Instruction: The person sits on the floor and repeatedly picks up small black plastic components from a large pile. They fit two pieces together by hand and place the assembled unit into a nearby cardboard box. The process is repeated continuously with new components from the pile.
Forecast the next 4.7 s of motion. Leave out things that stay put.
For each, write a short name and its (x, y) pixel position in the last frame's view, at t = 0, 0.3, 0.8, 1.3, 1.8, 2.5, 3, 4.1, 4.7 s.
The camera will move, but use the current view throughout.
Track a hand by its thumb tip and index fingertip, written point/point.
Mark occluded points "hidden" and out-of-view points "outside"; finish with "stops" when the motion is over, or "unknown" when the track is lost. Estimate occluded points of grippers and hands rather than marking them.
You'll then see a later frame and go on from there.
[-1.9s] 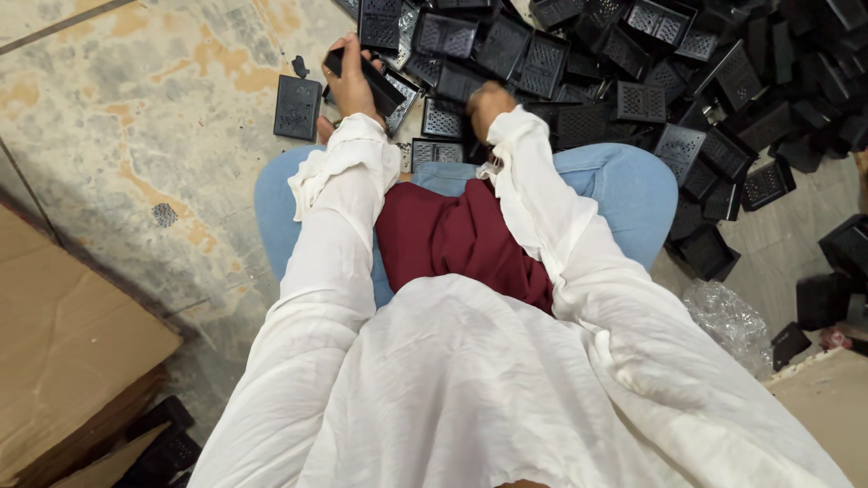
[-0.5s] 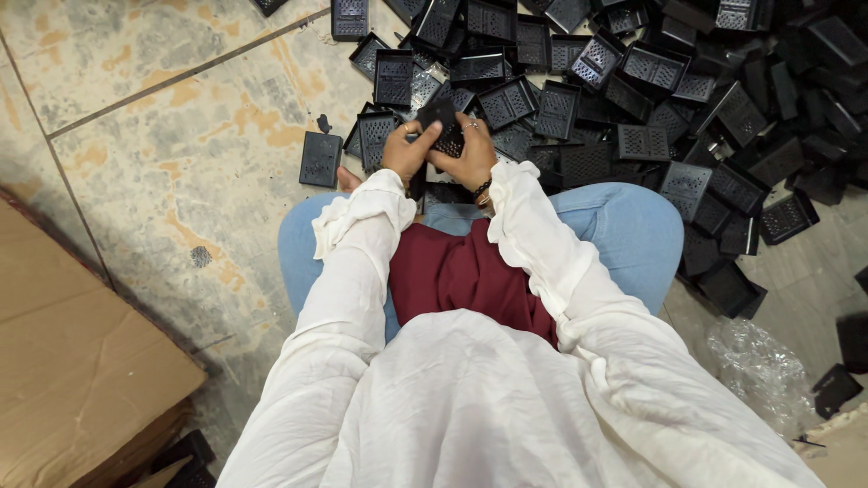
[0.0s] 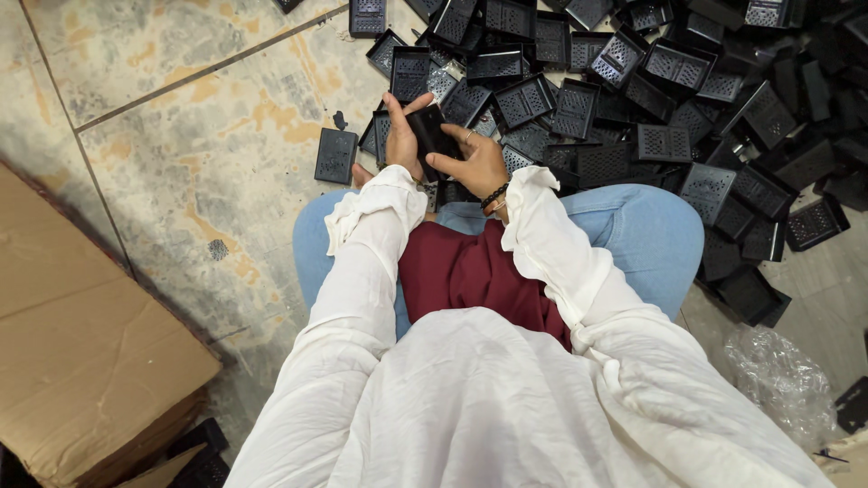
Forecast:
black perforated plastic case: (431, 136) (435, 133) (426, 136) (430, 127) (259, 276) (261, 288) stops
black perforated plastic case: (523, 102) (523, 102) (523, 102) (523, 102) (525, 94) (469, 145) (420, 140) (443, 159) (439, 147)
black plastic case half: hidden hidden hidden hidden hidden hidden hidden (537, 111) (507, 170)
left hand: (380, 95)/(429, 92) (434, 101)/(435, 90) (407, 95)/(424, 84) (428, 114)/(415, 108) (266, 264)/(251, 264) (482, 159)/(464, 92) (422, 100)/(406, 81) (447, 105)/(445, 99) (415, 75)/(436, 91)
right hand: (432, 160)/(442, 127) (429, 160)/(439, 124) (440, 144)/(437, 124) (456, 139)/(451, 130) (501, 125)/(501, 113) (506, 159)/(504, 149) (553, 138)/(570, 113) (548, 110)/(560, 89) (485, 166)/(511, 130)

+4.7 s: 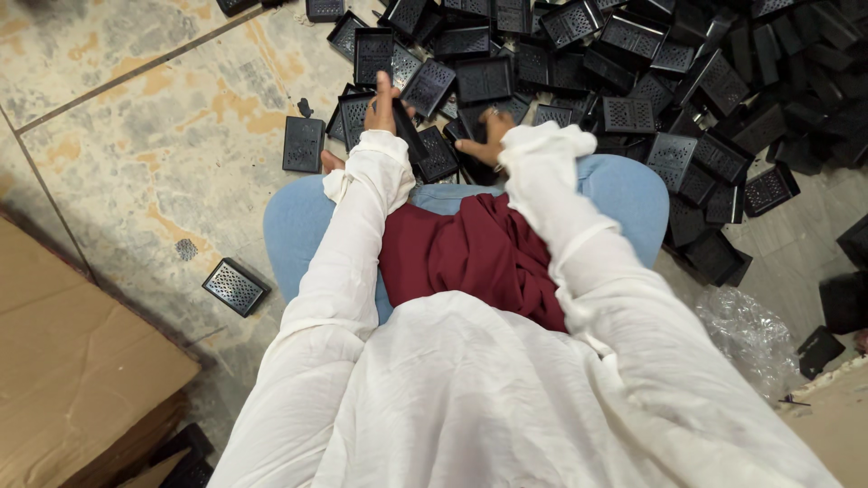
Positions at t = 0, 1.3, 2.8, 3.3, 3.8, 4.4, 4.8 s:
black perforated plastic case: (236, 286) (236, 286) (254, 267) (25, 302) hidden hidden hidden
black perforated plastic case: (407, 131) (380, 149) (233, 275) outside hidden hidden hidden
black plastic case half: (477, 152) (401, 156) hidden hidden hidden hidden hidden
left hand: (378, 59)/(400, 75) (384, 117)/(373, 95) (278, 279)/(248, 260) outside outside (17, 221)/(46, 206) (142, 165)/(171, 161)
right hand: (455, 149)/(479, 111) (395, 189)/(392, 143) (242, 275)/(259, 257) (210, 209)/(228, 214) (204, 236)/(223, 236) (215, 130)/(211, 118) (298, 117)/(292, 105)

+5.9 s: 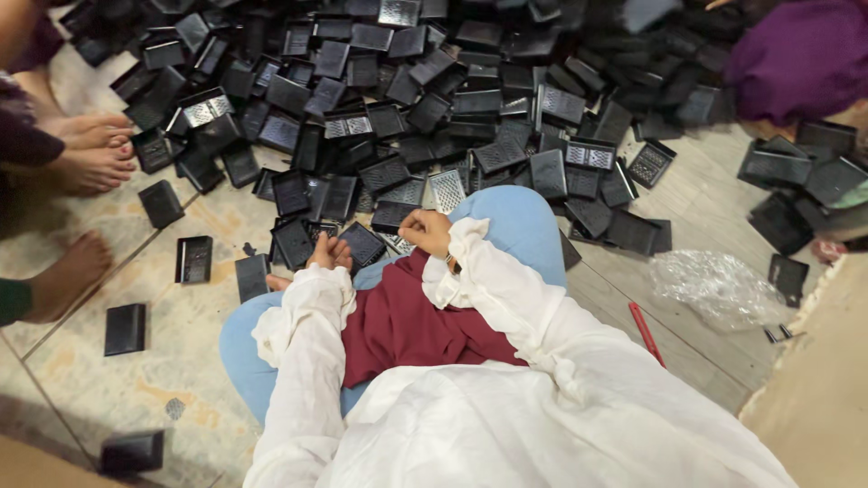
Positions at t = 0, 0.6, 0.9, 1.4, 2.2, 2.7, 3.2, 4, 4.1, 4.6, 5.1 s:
black perforated plastic case: hidden hidden hidden hidden hidden hidden (427, 105) (361, 230) (363, 232) (351, 201) (351, 206)
left hand: (319, 221)/(337, 227) (334, 223)/(341, 226) (327, 240)/(335, 241) (326, 247)/(330, 248) (282, 225)/(323, 219) (322, 188)/(336, 197) (348, 201)/(370, 211) (357, 215)/(347, 204) (362, 210)/(354, 201) (357, 190)/(364, 197) (311, 199)/(353, 183)
right hand: (399, 232)/(401, 228) (400, 231)/(403, 226) (401, 229)/(404, 223) (401, 229)/(404, 223) (526, 149)/(478, 158) (415, 172)/(422, 153) (430, 123)/(435, 115) (401, 119)/(393, 97) (404, 137)/(405, 116) (368, 218)/(376, 178) (359, 229)/(365, 202)

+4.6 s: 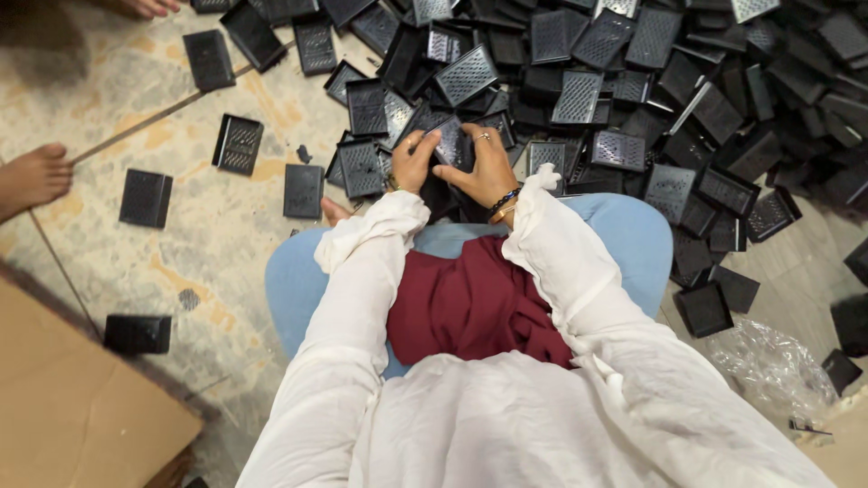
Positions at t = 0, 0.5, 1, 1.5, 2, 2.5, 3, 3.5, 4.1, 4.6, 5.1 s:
black perforated plastic case: (434, 142) (433, 150) (426, 149) (437, 119) (230, 259) (250, 298) (250, 298) (266, 290) (174, 306) (106, 310) (119, 307)
black perforated plastic case: (145, 198) (145, 198) (145, 198) (145, 198) (145, 198) (155, 184) (186, 223) (253, 278) (175, 295) (108, 304) (119, 301)
left hand: (439, 126)/(440, 136) (385, 119)/(434, 115) (407, 119)/(415, 103) (454, 151)/(446, 143) (242, 259)/(216, 264) (186, 190)/(106, 178) (210, 224)/(198, 229) (292, 293)/(228, 285) (211, 284)/(137, 303) (169, 303)/(127, 312) (187, 314)/(177, 318)
right hand: (442, 166)/(468, 123) (431, 176)/(444, 145) (445, 159)/(442, 142) (466, 136)/(465, 126) (442, 167)/(443, 152) (460, 171)/(460, 160) (464, 171)/(465, 160) (459, 160)/(460, 151) (458, 161)/(459, 153) (461, 167)/(465, 157) (321, 200)/(306, 162)

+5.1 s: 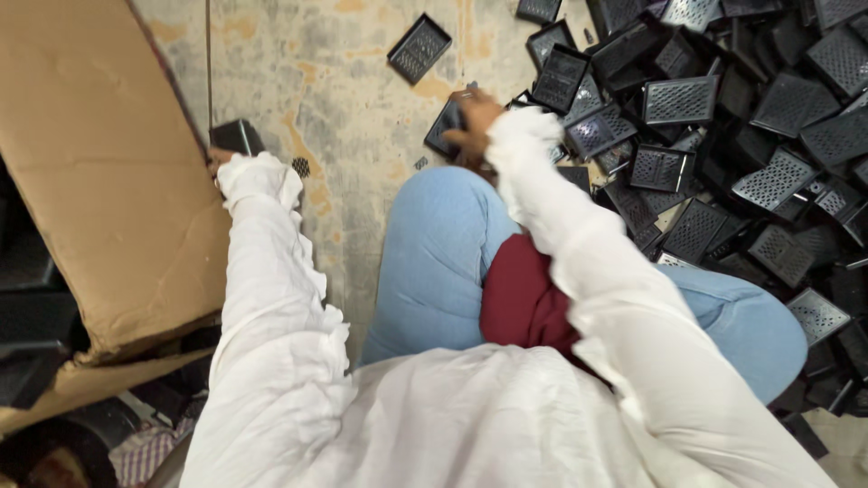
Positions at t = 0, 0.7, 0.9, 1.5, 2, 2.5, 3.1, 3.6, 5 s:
black perforated plastic case: (236, 141) (256, 153) (257, 163) stops
black perforated plastic case: (236, 136) (264, 145) stops
black embossed plastic case: (452, 125) (294, 86) stops
black perforated plastic case: hidden (610, 122) (696, 186) (588, 151) (581, 155) (598, 167) (637, 165) (640, 162) (649, 161)
left hand: (281, 178)/(269, 176) (289, 173)/(257, 157) (399, 155)/(375, 126) (584, 123)/(574, 85) (578, 102)/(578, 95) (587, 133)/(590, 122) (618, 140)/(612, 162) (609, 128)/(625, 145) (621, 160)/(618, 156)
right hand: (450, 140)/(456, 96) (586, 121)/(611, 72) (726, 191)/(696, 154) (599, 187)/(600, 183) (670, 192)/(678, 176) (695, 157)/(723, 134) (612, 203)/(630, 193) (651, 162)/(664, 141) (621, 179)/(643, 151)

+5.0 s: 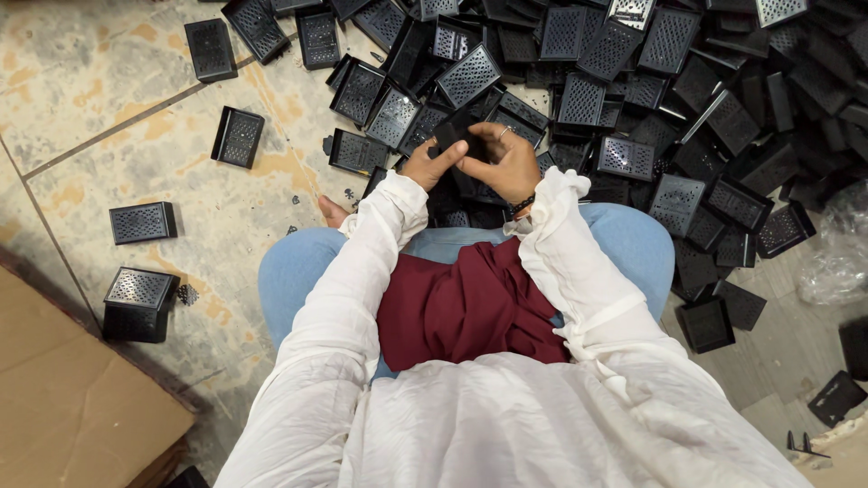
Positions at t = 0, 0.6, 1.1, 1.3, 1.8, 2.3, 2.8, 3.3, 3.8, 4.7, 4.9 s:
black perforated plastic case: (458, 142) (465, 128) (473, 151) (465, 139) (212, 288) (187, 317) stops
black perforated case half: (237, 137) (237, 137) (237, 137) (237, 137) (237, 137) (238, 131) (421, 221) (412, 170) (420, 176) (428, 160) (425, 163)
black plastic case half: hidden hidden hidden hidden hidden hidden (458, 130) (555, 175) hidden hidden hidden
black plastic case half: hidden hidden hidden hidden hidden hidden hidden hidden (496, 42) (447, 147) (432, 158)
left hand: (460, 145)/(463, 139) (452, 134)/(454, 137) (470, 143)/(460, 136) (457, 128)/(439, 115) (211, 294)/(194, 299) (266, 153)/(251, 154) (428, 168)/(430, 168) (384, 111)/(404, 129) (411, 124)/(422, 132) (398, 121)/(436, 122) (372, 119)/(425, 115)
right hand: (462, 162)/(470, 129) (482, 135)/(483, 114) (493, 126)/(486, 125) (495, 124)/(488, 115) (473, 152)/(478, 134) (475, 160)/(480, 142) (470, 152)/(454, 140) (551, 145)/(570, 127) (506, 61)/(501, 7) (437, 173)/(456, 138) (429, 185)/(440, 149)

